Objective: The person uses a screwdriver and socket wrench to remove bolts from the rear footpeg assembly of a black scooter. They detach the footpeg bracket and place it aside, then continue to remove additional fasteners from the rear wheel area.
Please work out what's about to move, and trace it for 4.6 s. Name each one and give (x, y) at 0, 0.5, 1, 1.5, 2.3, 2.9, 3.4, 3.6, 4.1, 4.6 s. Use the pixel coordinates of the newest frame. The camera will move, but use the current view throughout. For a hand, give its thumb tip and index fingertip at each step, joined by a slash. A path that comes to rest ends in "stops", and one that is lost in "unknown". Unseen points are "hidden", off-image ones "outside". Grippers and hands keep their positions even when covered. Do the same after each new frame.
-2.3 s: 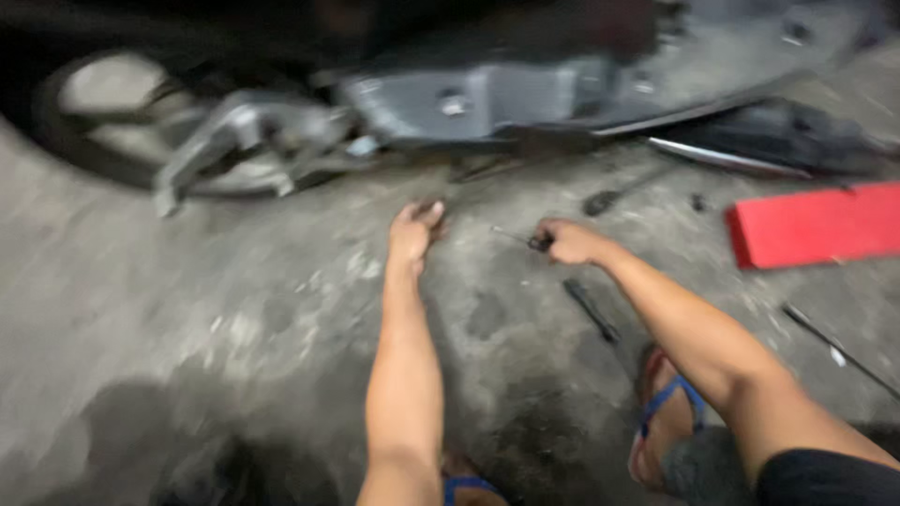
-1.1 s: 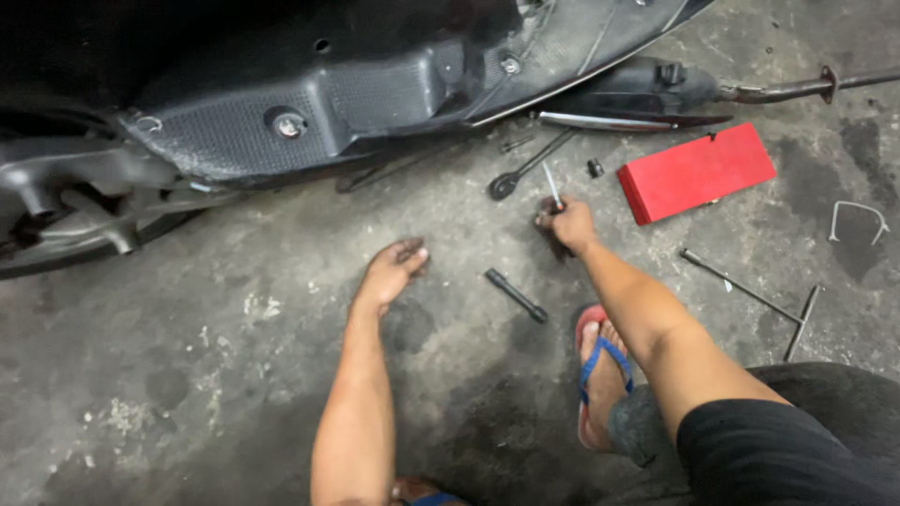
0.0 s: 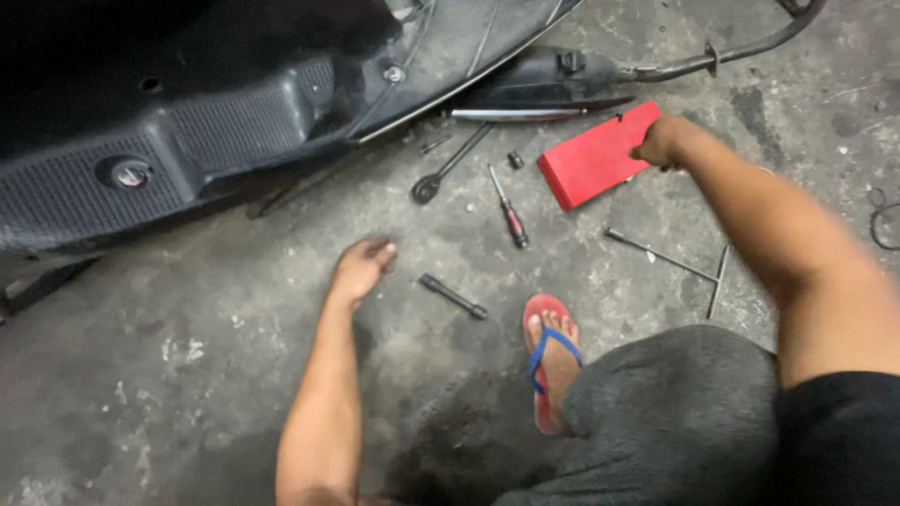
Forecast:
red metal socket set case: (602, 156) (611, 153) (629, 133) (600, 125) stops
black ratchet wrench: (449, 166) (449, 166) (449, 166) (449, 166) (403, 190) (420, 197) (406, 218) (387, 210) (335, 220) (240, 276)
short black socket: (515, 160) (515, 160) (515, 160) (488, 166) (323, 277) (343, 202) (336, 210) (318, 214) (285, 237) (210, 220)
left hand: (393, 247)/(390, 239) (429, 289)/(425, 280) (432, 260)/(426, 251) (409, 257)/(403, 253) (313, 266)/(315, 264) (321, 175)/(332, 174) (311, 199)/(323, 185) (292, 199)/(306, 177) (273, 231)/(287, 207) (230, 287)/(248, 299)
right hand: (618, 155)/(644, 165) (616, 152)/(609, 161) (605, 111)/(601, 122) (484, 186)/(481, 166) (411, 213)/(388, 193) (399, 236)/(409, 209) (381, 234)/(373, 219) (373, 224)/(361, 203) (333, 239)/(334, 227) (244, 200)/(225, 225)

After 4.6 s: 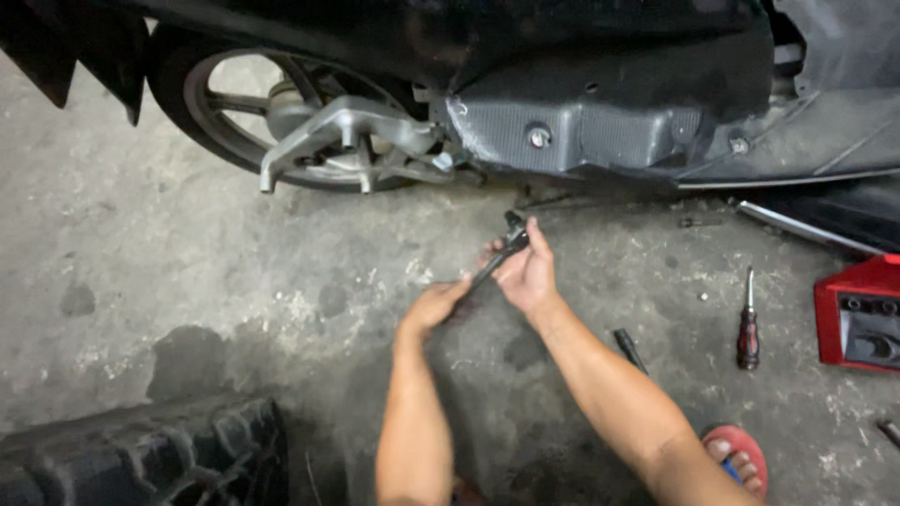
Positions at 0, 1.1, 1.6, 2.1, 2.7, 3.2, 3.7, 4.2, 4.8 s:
black ratchet wrench: (489, 267) (447, 222) (434, 217) (425, 216) (430, 222) (426, 226) (431, 226) stops
short black socket: (513, 219) (478, 196) (481, 195) (482, 190) (486, 194) stops
left hand: (471, 271)/(470, 286) (447, 232)/(421, 213) (418, 228)/(399, 203) (279, 199)/(293, 208) (232, 233)/(271, 236) (221, 235)/(265, 244) (264, 214)/(300, 226) (296, 198)/(322, 212) (291, 204)/(324, 217)
right hand: (531, 216)/(504, 226) (459, 200)/(470, 208) (471, 199)/(469, 204) (473, 197)/(472, 202) (477, 205)/(478, 208) (483, 207)/(480, 214) stops

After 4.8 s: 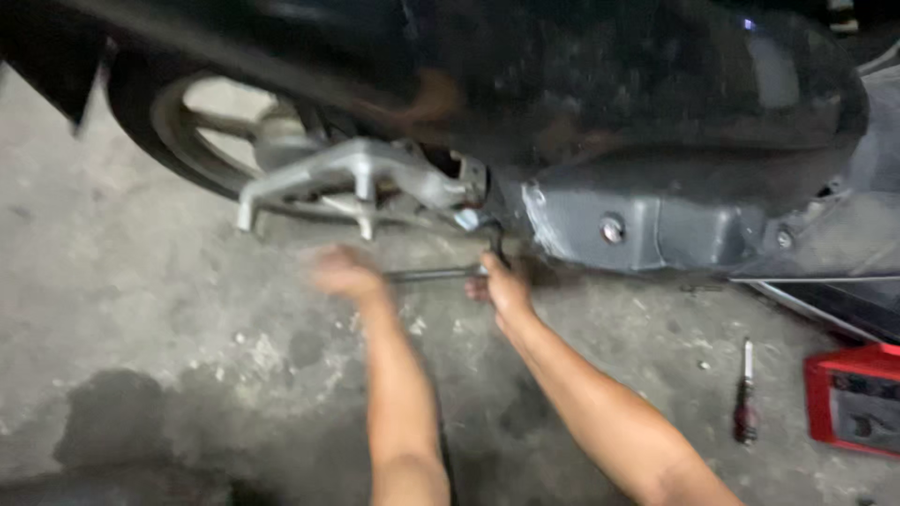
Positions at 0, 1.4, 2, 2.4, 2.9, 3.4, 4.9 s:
black ratchet wrench: (439, 274) (453, 274) (460, 276) (459, 269) (393, 288) (387, 259) (376, 205)
short black socket: (496, 243) (495, 241) (492, 240) (491, 232) (480, 212) (464, 185) (465, 182)
left hand: (280, 241)/(316, 257) (375, 227)/(399, 244) (330, 291)/(362, 303) (306, 291)/(340, 311) (300, 290)/(299, 308) (294, 266)/(293, 277) (128, 125)/(189, 152)
right hand: (487, 259)/(485, 259) (483, 242)/(481, 248) (478, 250)/(486, 255) (477, 238)/(487, 236) (464, 231)/(461, 242) (453, 187)/(449, 186) (449, 186)/(436, 194)

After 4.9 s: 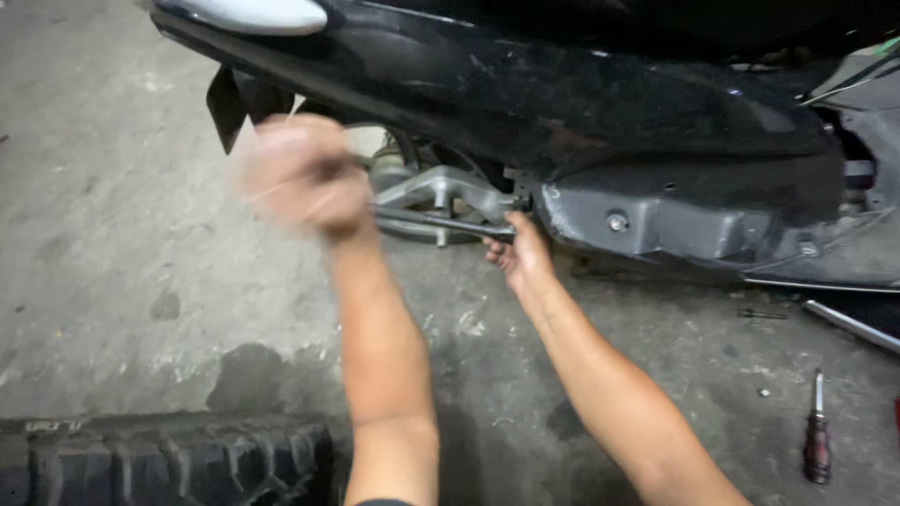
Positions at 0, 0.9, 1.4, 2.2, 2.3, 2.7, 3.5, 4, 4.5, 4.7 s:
black ratchet wrench: (450, 224) (457, 228) (507, 247) (464, 235) (482, 245) (522, 241) (538, 252) (538, 243) (517, 229) (568, 281)
short black socket: (523, 207) hidden hidden (521, 206) (522, 207) (522, 215) hidden hidden hidden (532, 235)
left hand: (315, 152)/(340, 168) (352, 174)/(370, 184) (485, 221)/(489, 228) (400, 260)/(386, 256) (444, 251)/(428, 237) (537, 242)/(506, 220) (537, 220)/(532, 224) (538, 225)/(540, 220) (544, 221)/(533, 213) (558, 242)/(553, 244)
right hand: (509, 210)/(499, 217) (507, 206)/(499, 216) (499, 227)/(518, 225) (505, 215)/(500, 217) (497, 221)/(505, 221) (568, 339)/(579, 290) (711, 390)/(708, 389) (704, 387)/(701, 384) (693, 376)/(692, 377) (668, 357)/(669, 328)

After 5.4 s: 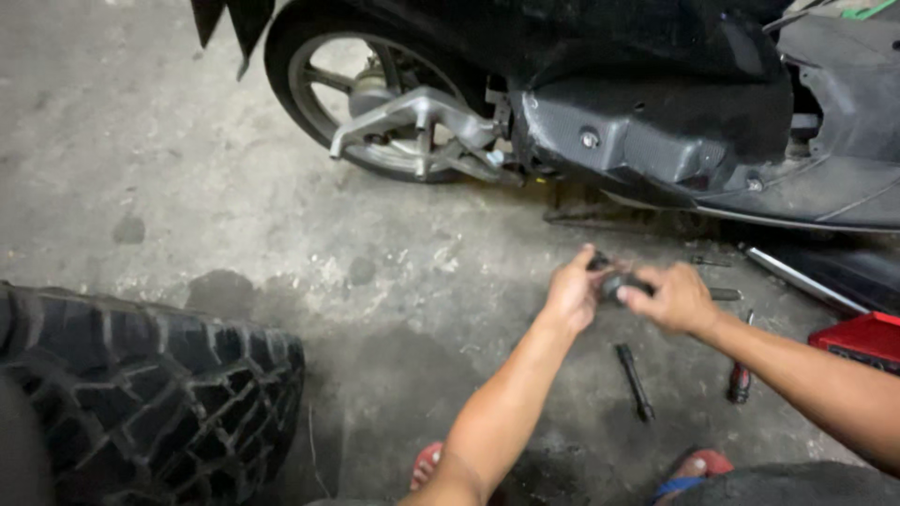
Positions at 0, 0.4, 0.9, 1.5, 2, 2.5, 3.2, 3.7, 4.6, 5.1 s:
black ratchet wrench: (668, 291) (662, 335) (711, 336) (700, 336) (693, 335) (690, 334) (692, 335) stops
short black socket: (596, 261) (467, 146) (488, 132) hidden hidden (492, 145) (492, 146) (493, 147) (484, 146) hidden
left hand: (588, 244)/(611, 256) (487, 157)/(472, 142) (503, 142)/(493, 131) (492, 128)/(496, 152) (488, 131)/(498, 150) (484, 122)/(482, 139) (489, 134)/(511, 160) (492, 123)/(476, 140) (489, 125)/(495, 134) (491, 120)/(508, 138)
right hand: (620, 298)/(642, 296) (622, 371)/(639, 350) (664, 341)/(676, 340) (652, 346)/(667, 343) (640, 348)/(662, 340) (639, 348)/(665, 341) (639, 352)/(661, 342) (640, 352)/(662, 342) stops

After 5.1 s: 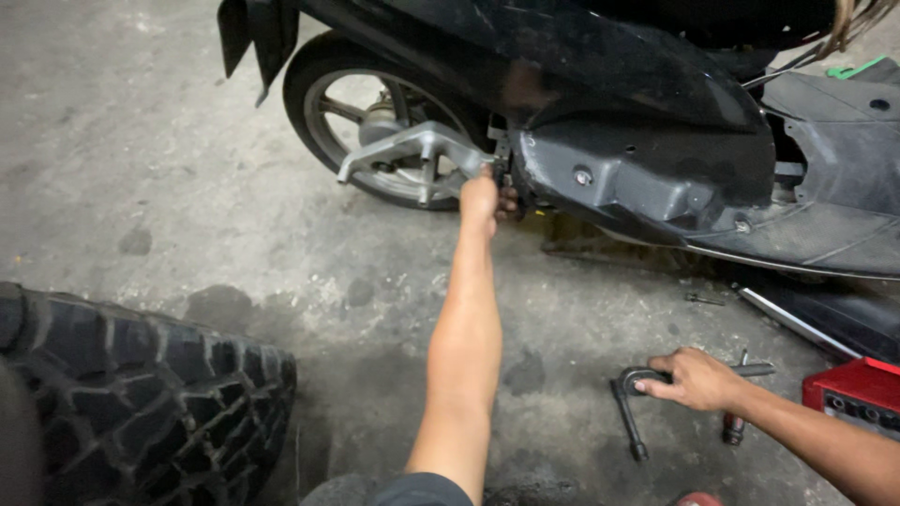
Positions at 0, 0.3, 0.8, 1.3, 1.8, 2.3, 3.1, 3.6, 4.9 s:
black ratchet wrench: (692, 377) (691, 374) (690, 377) (692, 377) (690, 387) (697, 386) (672, 358) (672, 363) (670, 353)
left hand: (492, 155)/(508, 173) (496, 155)/(498, 171) (497, 150)/(498, 170) (491, 157)/(505, 176) (487, 172)/(498, 181) (490, 174)/(503, 188) (490, 177)/(485, 180) (491, 179)/(502, 200) (499, 166)/(512, 182)
right hand: (640, 386)/(654, 377) (640, 385)/(660, 379) (640, 390)/(666, 381) (642, 389)/(661, 378) (638, 401)/(665, 392) (648, 402)/(676, 395) (624, 367)/(656, 366) (626, 371)/(657, 371) (627, 360)/(650, 360)

